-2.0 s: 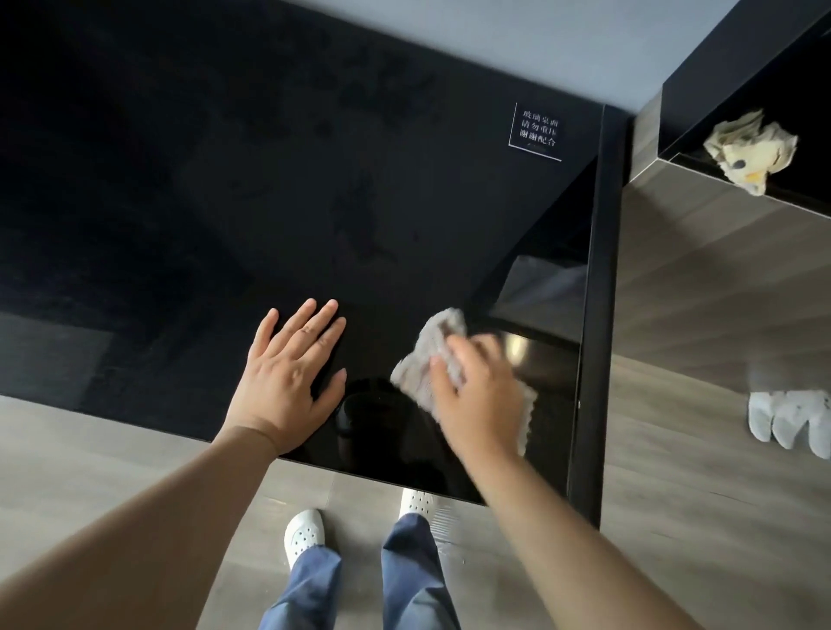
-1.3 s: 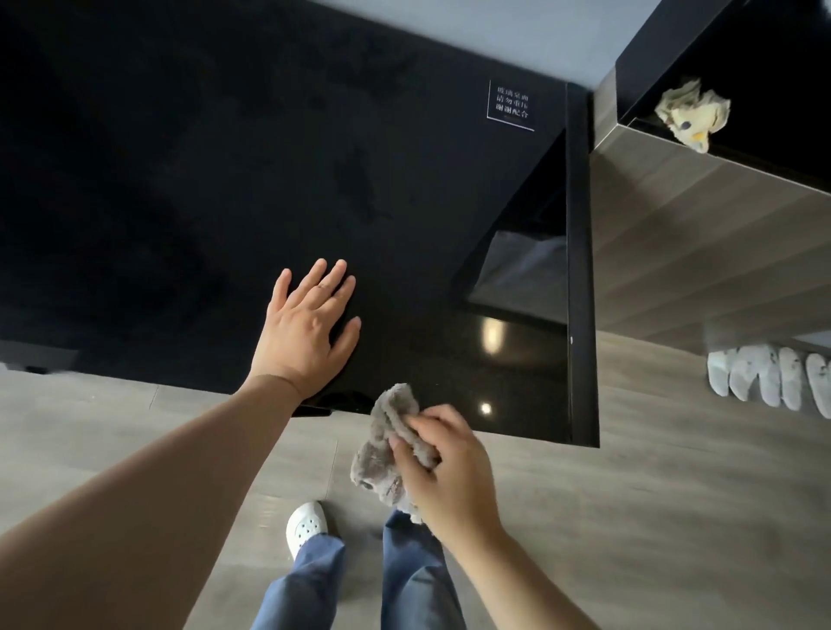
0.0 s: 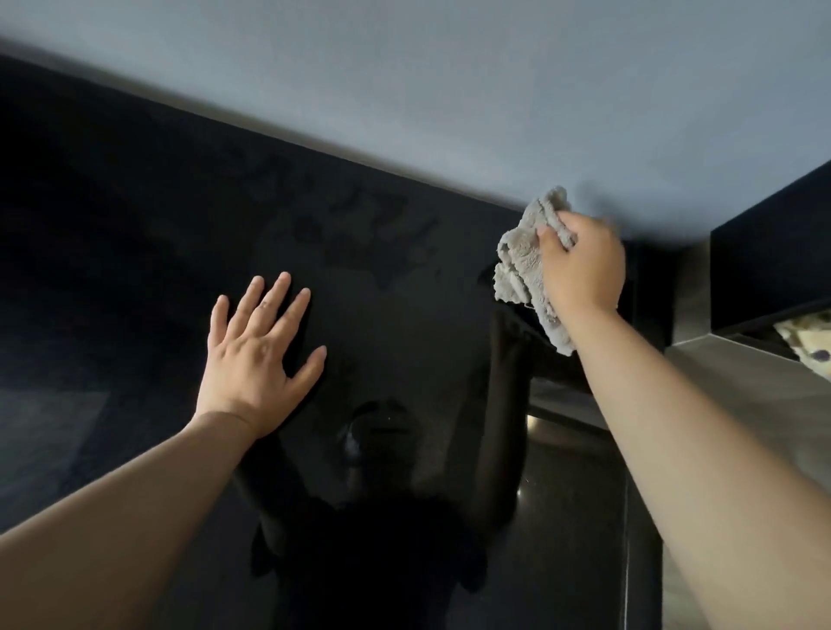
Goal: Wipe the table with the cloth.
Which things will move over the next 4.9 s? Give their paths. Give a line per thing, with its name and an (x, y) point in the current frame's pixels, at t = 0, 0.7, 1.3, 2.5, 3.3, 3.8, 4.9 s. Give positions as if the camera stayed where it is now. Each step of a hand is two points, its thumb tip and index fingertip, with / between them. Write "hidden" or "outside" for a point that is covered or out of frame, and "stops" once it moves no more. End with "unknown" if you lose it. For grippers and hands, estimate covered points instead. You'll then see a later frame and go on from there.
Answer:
gray cleaning cloth: (534, 264) (504, 251) (455, 332) (411, 476) (376, 560) (360, 582) outside
left hand: (321, 349)/(302, 292) (320, 347)/(304, 293) (319, 347)/(302, 293) (319, 347)/(301, 291) (268, 429)/(272, 364) (217, 600)/(233, 518) (212, 611)/(227, 517)
right hand: (548, 226)/(547, 234) (510, 230)/(507, 236) (446, 309)/(442, 303) (391, 459)/(389, 443) (352, 548)/(360, 540) (339, 583)/(348, 562) outside

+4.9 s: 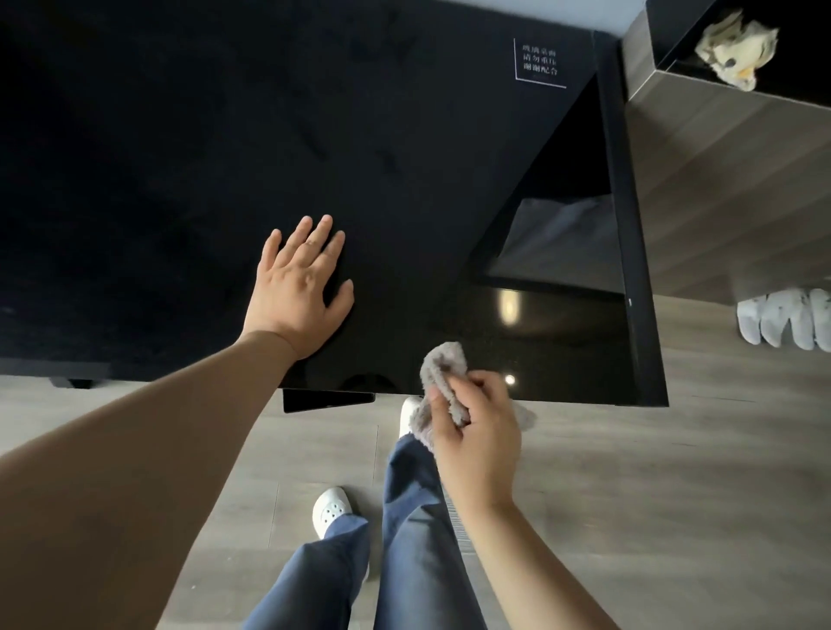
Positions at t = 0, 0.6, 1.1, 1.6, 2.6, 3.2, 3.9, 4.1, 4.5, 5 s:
gray cleaning cloth: (447, 392) (497, 246) (457, 33) (412, 41) (399, 57) (409, 61) (405, 100) (449, 66) (398, 159) (385, 215)
left hand: (347, 279)/(335, 232) (315, 209)/(301, 182) (321, 154)/(298, 126) (316, 154)/(299, 127) (317, 155)/(300, 128) (318, 156)/(300, 128) (316, 153)/(297, 126) stops
right hand: (435, 389)/(435, 381) (491, 191)/(484, 207) (455, 20)/(459, 38) (399, 44)/(403, 40) (386, 39)/(385, 35) (396, 77)/(394, 60) (389, 90)/(389, 88) (438, 51)/(436, 51) (383, 156)/(385, 147) (366, 218)/(366, 203)

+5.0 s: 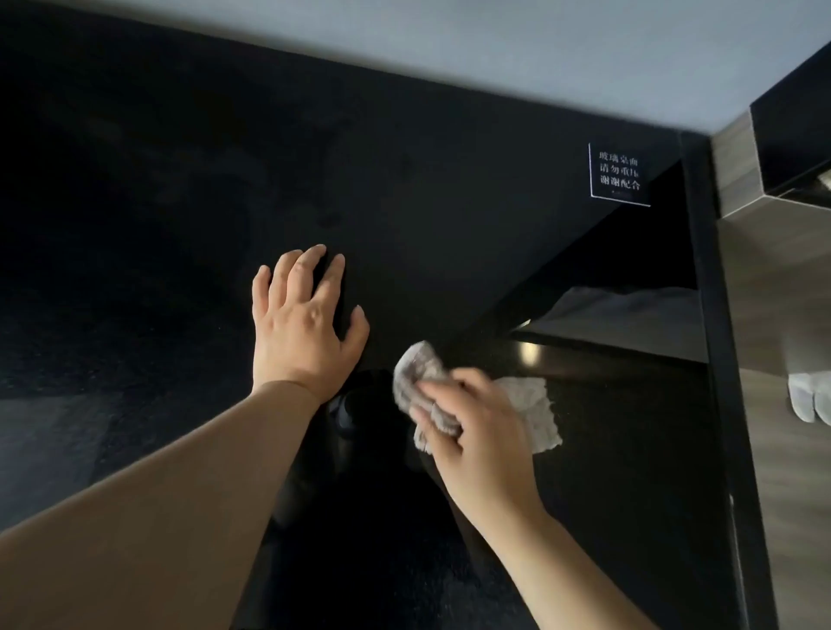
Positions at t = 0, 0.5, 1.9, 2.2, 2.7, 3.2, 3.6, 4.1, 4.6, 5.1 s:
gray cleaning cloth: (439, 403) (467, 422) outside (523, 519) outside (475, 606) (401, 594) (476, 294) (453, 114) (388, 179)
left hand: (355, 304)/(331, 260) (357, 304)/(333, 259) (301, 531)/(293, 464) (269, 425)/(260, 376) (289, 426)/(262, 363) (288, 436)/(261, 369) (236, 446)/(232, 409) (250, 303)/(224, 259) (241, 295)/(229, 256) (243, 295)/(231, 256)
right hand: (415, 407)/(414, 383) (449, 416)/(452, 400) outside (500, 520)/(506, 491) outside (461, 602)/(464, 573) (396, 581)/(406, 540) (466, 272)/(470, 255) (452, 82)/(456, 108) (358, 172)/(360, 167)

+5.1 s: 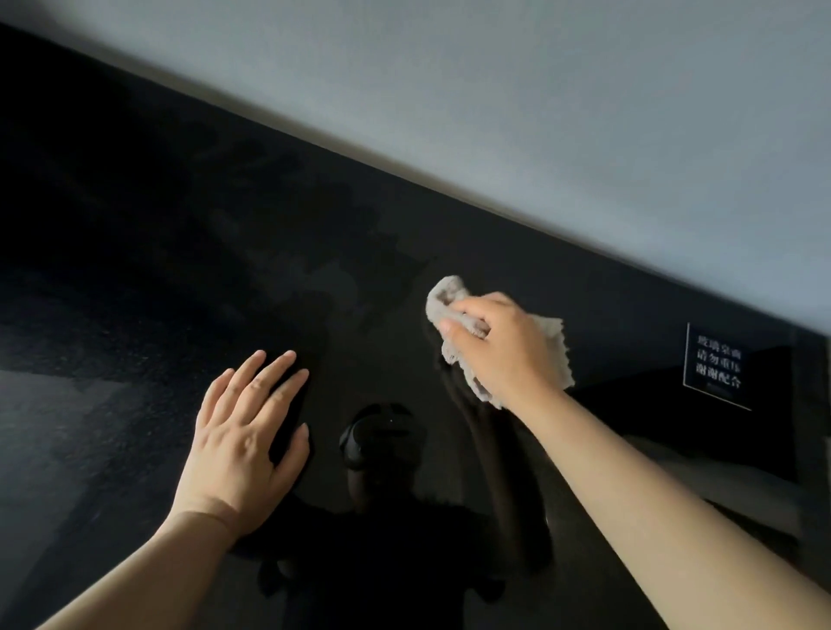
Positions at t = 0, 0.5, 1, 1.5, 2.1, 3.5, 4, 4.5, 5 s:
gray cleaning cloth: (473, 331) (559, 284) (517, 341) (426, 450) (395, 550) outside outside outside outside
left hand: (303, 424)/(302, 373) (304, 423)/(299, 372) (303, 423)/(301, 372) (300, 423)/(298, 372) (298, 423)/(297, 371) outside/(223, 575) outside/(207, 583) outside/(206, 589) (204, 487)/(218, 425)
right hand: (445, 320)/(447, 310) (495, 263)/(525, 259) (526, 293)/(528, 285) (420, 418)/(423, 403) (391, 513)/(401, 492) outside outside outside outside/(388, 599)

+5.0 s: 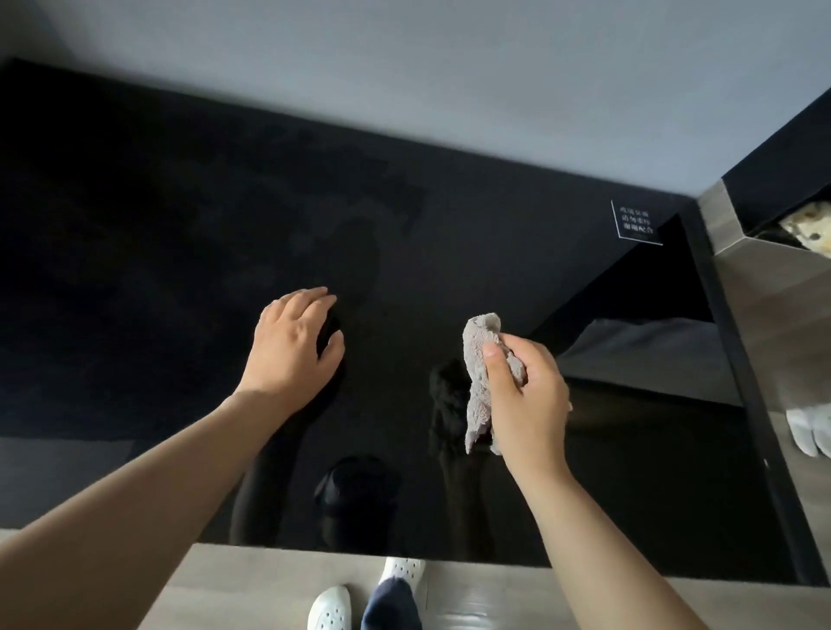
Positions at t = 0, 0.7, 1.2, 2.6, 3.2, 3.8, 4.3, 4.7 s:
gray cleaning cloth: (484, 374) (480, 172) (455, 205) (441, 253) (431, 301) (449, 317) (455, 346) (458, 378)
left hand: (337, 334)/(328, 303) (352, 271)/(334, 242) (351, 273)/(335, 243) (349, 271)/(333, 242) (349, 270)/(331, 240) (350, 270)/(332, 240) (351, 271)/(333, 237) (315, 379)/(313, 340)
right hand: (493, 348)/(490, 340) (474, 148)/(474, 148) (418, 198)/(416, 189) (411, 248)/(407, 243) (403, 295)/(397, 288) (410, 307)/(416, 313) (435, 325)/(436, 336) (445, 352)/(445, 356)

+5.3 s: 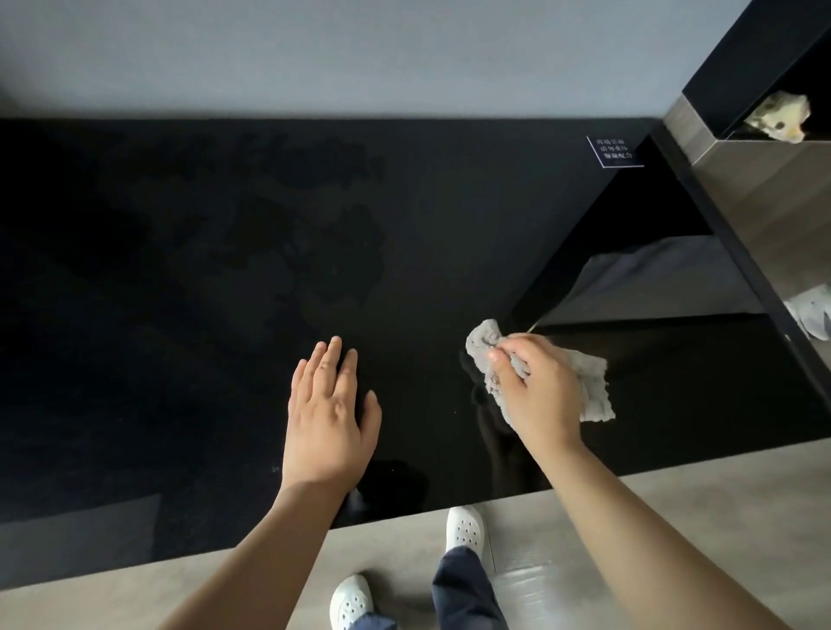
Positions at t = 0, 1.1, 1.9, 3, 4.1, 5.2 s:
gray cleaning cloth: (518, 372) (467, 596) (466, 286) (378, 154) (406, 167) (413, 204)
left hand: (368, 390)/(346, 356) (365, 389)/(347, 352) (310, 284)/(285, 252) (308, 255)/(284, 228) (305, 252)/(282, 228) (303, 246)/(278, 223)
right hand: (499, 349)/(496, 353) (450, 559)/(456, 571) (466, 252)/(464, 265) (349, 151)/(351, 158) (378, 158)/(382, 163) (388, 188)/(390, 193)

